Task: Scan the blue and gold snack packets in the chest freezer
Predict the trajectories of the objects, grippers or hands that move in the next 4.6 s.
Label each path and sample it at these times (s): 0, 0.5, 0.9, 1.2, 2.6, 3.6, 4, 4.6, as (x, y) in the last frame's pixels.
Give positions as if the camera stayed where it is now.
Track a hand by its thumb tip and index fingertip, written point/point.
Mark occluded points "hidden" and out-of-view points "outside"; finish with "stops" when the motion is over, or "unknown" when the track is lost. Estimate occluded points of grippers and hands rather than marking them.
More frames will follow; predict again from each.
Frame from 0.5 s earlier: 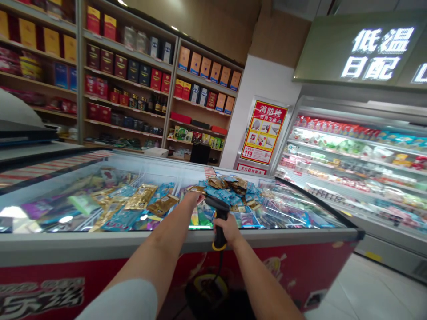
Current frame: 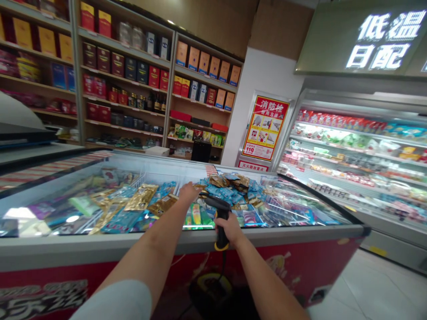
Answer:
black and yellow barcode scanner: (222, 216) (222, 217) (222, 216) (222, 218) (222, 217) (221, 218) (223, 219) (230, 205)
gold snack packet: (199, 188) (200, 191) (201, 190) (198, 190) (185, 195) (152, 200) (155, 199) (168, 184)
left hand: (202, 188)/(193, 184) (205, 191)/(197, 185) (203, 197)/(197, 189) (196, 196)/(195, 193) (183, 198)/(180, 189) (157, 206)/(151, 194) (160, 208)/(152, 193) (170, 192)/(166, 179)
right hand: (215, 221)/(215, 219) (215, 221)/(216, 220) (214, 220)/(215, 220) (215, 220)/(216, 220) (215, 221)/(217, 222) (215, 221)/(216, 220) (215, 222)/(217, 221) (225, 204)/(225, 207)

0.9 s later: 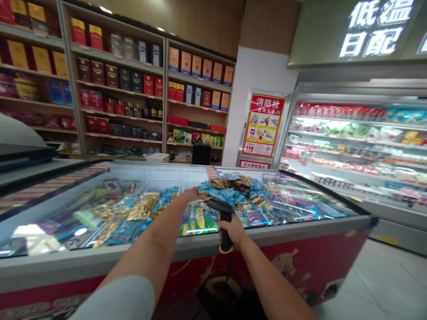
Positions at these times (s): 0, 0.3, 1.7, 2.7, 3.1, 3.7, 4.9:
black and yellow barcode scanner: (225, 219) (225, 221) (225, 219) (224, 220) (226, 222) (233, 207) (214, 191)
gold snack packet: (202, 194) (200, 195) (187, 200) (154, 209) (156, 207) (169, 191) (166, 191)
left hand: (205, 201)/(199, 193) (198, 200)/(196, 197) (185, 204)/(181, 195) (159, 214)/(152, 203) (162, 216)/(154, 201) (171, 198)/(167, 186) (203, 196)/(204, 189)
right hand: (217, 223)/(219, 223) (218, 223)/(219, 223) (218, 225)/(220, 225) (218, 225)/(219, 223) (218, 226)/(220, 224) (227, 206)/(227, 209) (209, 191)/(210, 193)

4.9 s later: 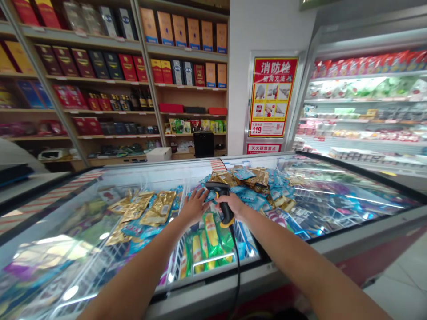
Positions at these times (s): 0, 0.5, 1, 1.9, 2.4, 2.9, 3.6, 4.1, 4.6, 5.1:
black and yellow barcode scanner: (223, 199) (227, 198) (226, 199) (226, 202) (226, 201) (226, 201) (225, 202) (225, 202) (216, 198) (208, 198)
blue snack packet: (202, 193) (206, 191) (203, 191) (199, 190) (197, 190) (175, 194) hidden hidden hidden hidden
left hand: (209, 202)/(210, 192) (202, 194)/(200, 190) (198, 192)/(195, 188) (193, 192)/(192, 190) (190, 192)/(189, 190) (166, 194)/(160, 185) (194, 199)/(193, 196) (191, 199)/(187, 190) (190, 194)/(185, 190) (186, 196)/(183, 192)
right hand: (216, 200)/(217, 203) (220, 197)/(221, 199) (219, 197)/(220, 199) (219, 201)/(220, 204) (219, 201)/(220, 204) (218, 200)/(219, 203) (218, 201)/(219, 203) (218, 201)/(219, 203) (209, 195)/(211, 198) (202, 197)/(205, 199)

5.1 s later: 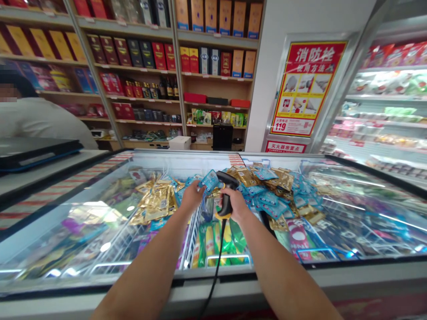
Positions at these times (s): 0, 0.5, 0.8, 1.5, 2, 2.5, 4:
blue snack packet: (209, 181) (209, 181) (208, 182) (199, 177) (199, 179) (197, 177) (193, 183)
gold snack packet: hidden hidden hidden (214, 189) (214, 189) (214, 189) (212, 198)
left hand: (204, 187)/(201, 182) (204, 187)/(202, 185) (204, 187)/(202, 185) (194, 184)/(194, 182) (193, 184)/(194, 183) (192, 184)/(193, 182) (208, 196)/(210, 190)

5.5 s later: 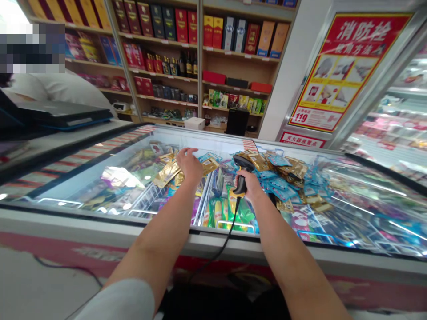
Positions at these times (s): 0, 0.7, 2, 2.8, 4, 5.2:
blue snack packet: hidden (230, 167) (217, 160) (219, 161) (209, 160) hidden
left hand: (194, 159)/(198, 150) (228, 165)/(230, 165) (216, 165)/(212, 166) (215, 167)/(213, 167) (216, 170)/(218, 168) (224, 173)/(223, 165)
right hand: (237, 171)/(240, 174) (237, 171)/(239, 173) (232, 173)/(232, 175) (230, 176)/(231, 179) (234, 173)/(236, 177) (242, 177)/(243, 179)

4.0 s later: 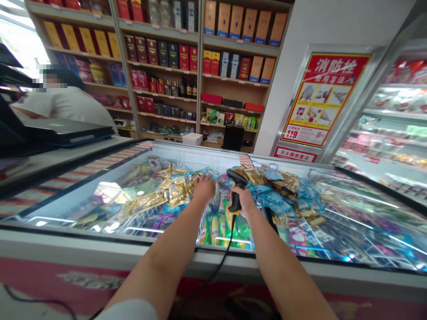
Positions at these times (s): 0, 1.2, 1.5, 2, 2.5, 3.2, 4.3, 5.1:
black and yellow barcode scanner: (236, 188) (245, 193) (242, 193) (246, 194) (239, 198) stops
blue snack packet: hidden (230, 182) (228, 181) (210, 172) (220, 175) (218, 174) (208, 178) hidden
left hand: (214, 184)/(216, 182) (222, 188)/(221, 179) (221, 187)/(221, 178) (205, 180)/(211, 177) (211, 181)/(213, 177) (209, 180)/(211, 177) (217, 182)/(223, 175) (187, 211)/(199, 199)
right hand: (231, 187)/(233, 191) (239, 191)/(240, 193) (237, 192)/(238, 191) (242, 191)/(242, 189) (234, 196)/(233, 199) stops

